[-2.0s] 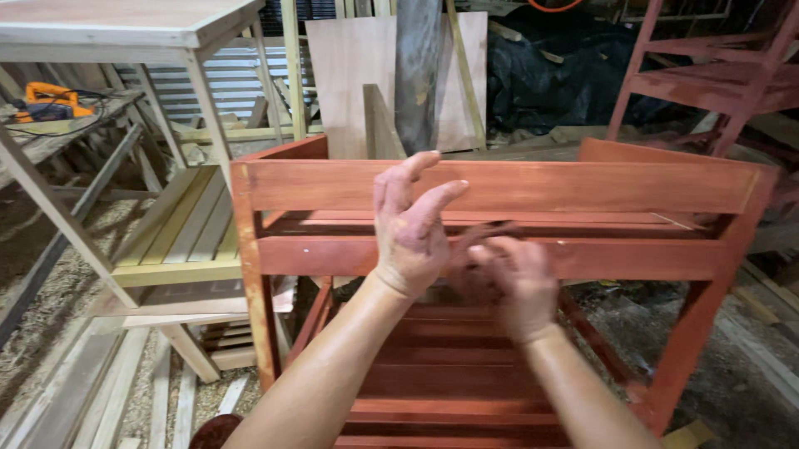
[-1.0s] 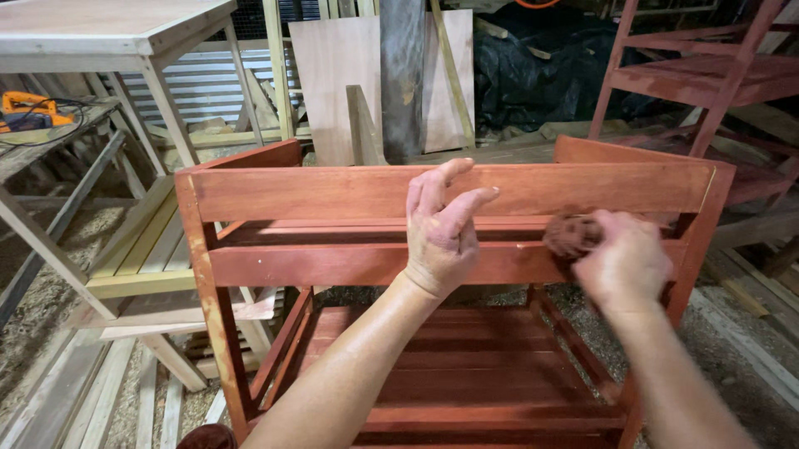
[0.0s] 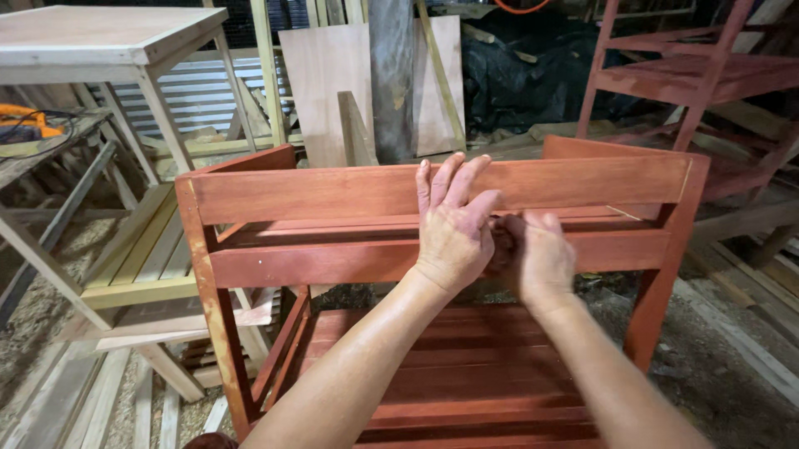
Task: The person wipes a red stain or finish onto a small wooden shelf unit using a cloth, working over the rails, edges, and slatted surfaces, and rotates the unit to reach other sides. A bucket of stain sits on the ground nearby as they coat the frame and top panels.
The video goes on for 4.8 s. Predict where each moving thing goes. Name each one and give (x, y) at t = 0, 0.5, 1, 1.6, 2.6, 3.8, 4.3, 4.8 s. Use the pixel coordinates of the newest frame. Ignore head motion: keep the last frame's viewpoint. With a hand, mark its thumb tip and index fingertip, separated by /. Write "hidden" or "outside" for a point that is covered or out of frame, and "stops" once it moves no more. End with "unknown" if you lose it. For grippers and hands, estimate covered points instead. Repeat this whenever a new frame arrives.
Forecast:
reddish-brown stained cloth: (504, 244) (522, 240) (547, 252) (577, 246) (647, 247) (519, 253) (528, 255) (551, 265)
left hand: (481, 217)/(496, 200) (468, 215)/(483, 194) (471, 216)/(483, 196) (471, 216)/(483, 194) (464, 212)/(475, 190) (465, 205)/(472, 185) (463, 206)/(473, 187) (474, 208)/(473, 182)
right hand: (519, 230)/(512, 224) (549, 243)/(530, 222) (554, 258)/(537, 247) (561, 253)/(571, 229) (629, 264)/(664, 229) (518, 246)/(512, 231) (518, 249)/(520, 238) (551, 274)/(553, 255)

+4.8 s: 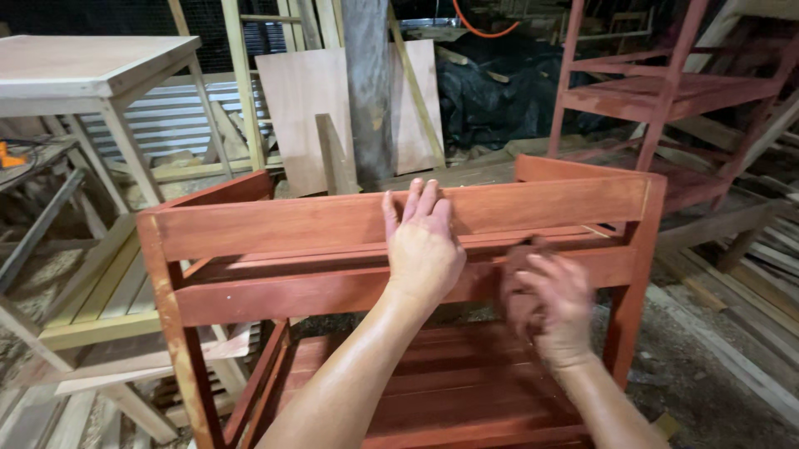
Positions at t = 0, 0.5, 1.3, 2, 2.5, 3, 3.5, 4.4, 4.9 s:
reddish-brown stained cloth: (526, 287) (664, 205) (631, 198) (337, 232) (229, 232) (217, 232) (410, 219) (609, 167) (395, 192)
left hand: (447, 233)/(445, 208) (472, 224)/(474, 205) (449, 224)/(456, 203) (255, 226)/(254, 195) (138, 216)/(139, 190) (157, 235)/(150, 200) (287, 218)/(297, 194) (351, 208)/(364, 184) (284, 214)/(295, 192)
right hand: (526, 296)/(528, 277) (647, 209)/(673, 192) (603, 201)/(641, 174) (318, 249)/(306, 220) (159, 264)/(135, 219) (199, 256)/(177, 238) (408, 233)/(403, 207) (601, 177)/(622, 157) (387, 194)/(386, 168)

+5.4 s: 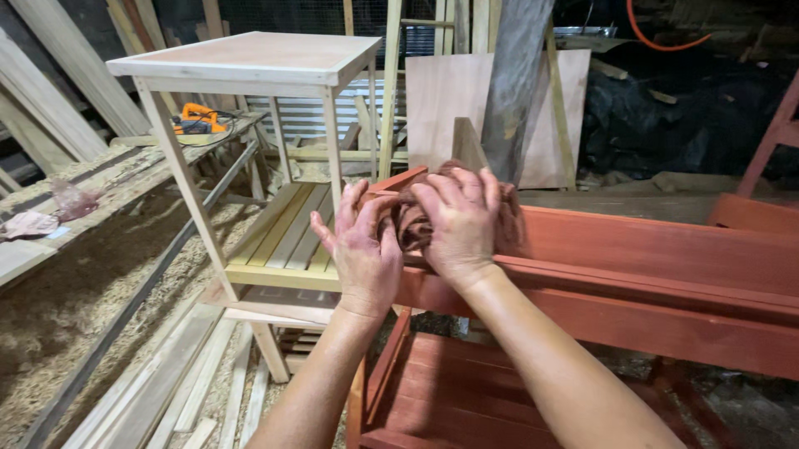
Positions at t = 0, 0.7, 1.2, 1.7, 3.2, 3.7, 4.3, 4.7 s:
reddish-brown stained cloth: (449, 218) (401, 221) (384, 253) (391, 189) (371, 296) (483, 311) (414, 282) (523, 314)
left hand: (389, 224)/(392, 200) (443, 269)/(359, 172) (392, 266)/(365, 226) (393, 197)/(381, 163) (385, 311)/(365, 284) (509, 355)/(528, 341) (427, 304)/(426, 278) (595, 355)/(617, 329)
right hand: (420, 217)/(416, 187) (422, 191)/(363, 193) (491, 163)/(460, 177) (494, 178)/(468, 193) (471, 207)/(448, 221) (511, 209)/(482, 223) (508, 223)/(479, 236) (614, 228)/(579, 239)

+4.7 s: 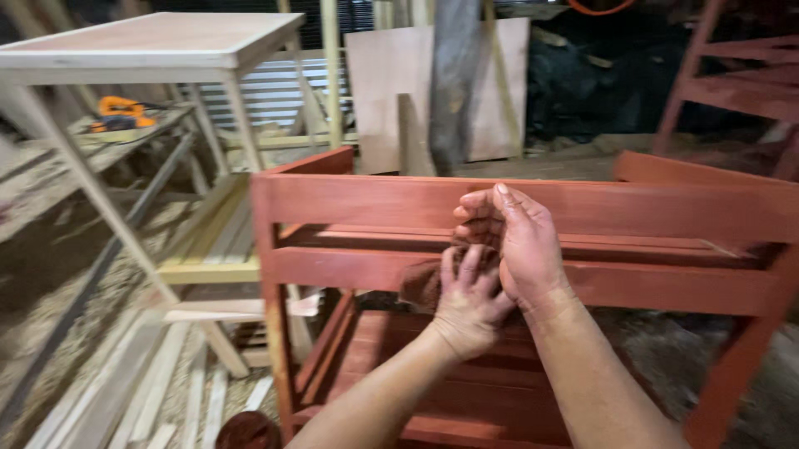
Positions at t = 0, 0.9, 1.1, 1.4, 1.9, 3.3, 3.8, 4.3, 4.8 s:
reddish-brown stained cloth: (443, 281) (613, 282) (562, 279) (540, 280) (477, 271) (488, 276) (634, 283) (685, 292) (559, 285)
left hand: (509, 311)/(525, 284) (677, 317)/(699, 290) (607, 317)/(615, 307) (550, 308)/(583, 286) (489, 311)/(516, 261) (506, 305)/(539, 269) (665, 323)/(703, 302) (736, 340)/(754, 324) (578, 327)/(608, 302)
right hand: (503, 188)/(474, 202) (681, 202)/(637, 211) (664, 203)/(619, 212) (663, 203)/(620, 213) (569, 277)/(568, 257) (555, 265)/(557, 263) (738, 304)/(738, 290) (791, 297)/(779, 289) (624, 280)/(624, 262)

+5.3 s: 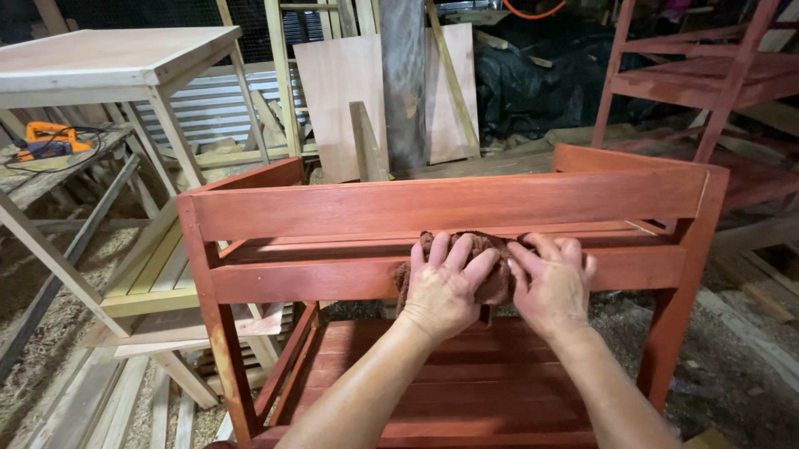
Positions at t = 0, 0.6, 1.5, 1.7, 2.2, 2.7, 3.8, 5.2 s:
reddish-brown stained cloth: (456, 268) (460, 270) (466, 271) (463, 271) (464, 272) (419, 274) (542, 274) (220, 237)
left hand: (479, 294)/(494, 252) (482, 303)/(501, 264) (483, 315)/(505, 271) (479, 310)/(504, 269) (482, 305)/(503, 270) (443, 303)/(451, 271) (555, 313)/(590, 298) (252, 240)/(203, 209)
right hand: (516, 268)/(513, 248) (524, 287)/(513, 275) (540, 262)/(537, 254) (511, 262)/(511, 254) (512, 273)/(509, 264) (592, 273)/(595, 269) (614, 252)/(613, 255) (393, 244)/(393, 241)

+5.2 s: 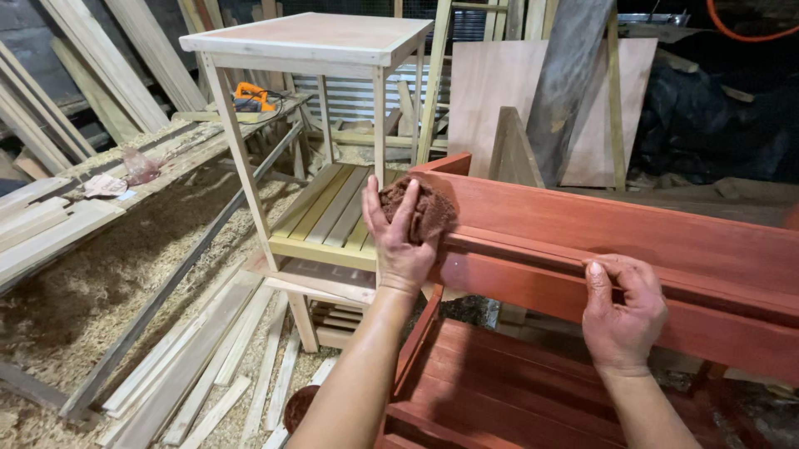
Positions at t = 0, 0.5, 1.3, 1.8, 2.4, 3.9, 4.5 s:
reddish-brown stained cloth: (418, 212) (403, 284) (403, 314) (397, 323) (380, 374) (406, 246) (383, 387)
left hand: (440, 222)/(416, 184) (406, 294)/(393, 260) (409, 327)/(400, 292) (394, 342)/(388, 301) (380, 390)/(372, 358) (392, 263)/(382, 230) (372, 395)/(364, 361)
right hand: (594, 265)/(594, 261) (531, 255)/(530, 255) (500, 270)/(498, 271) (496, 280)/(496, 280) (500, 289)/(500, 289) (484, 306)/(480, 305) (441, 358)/(441, 357)

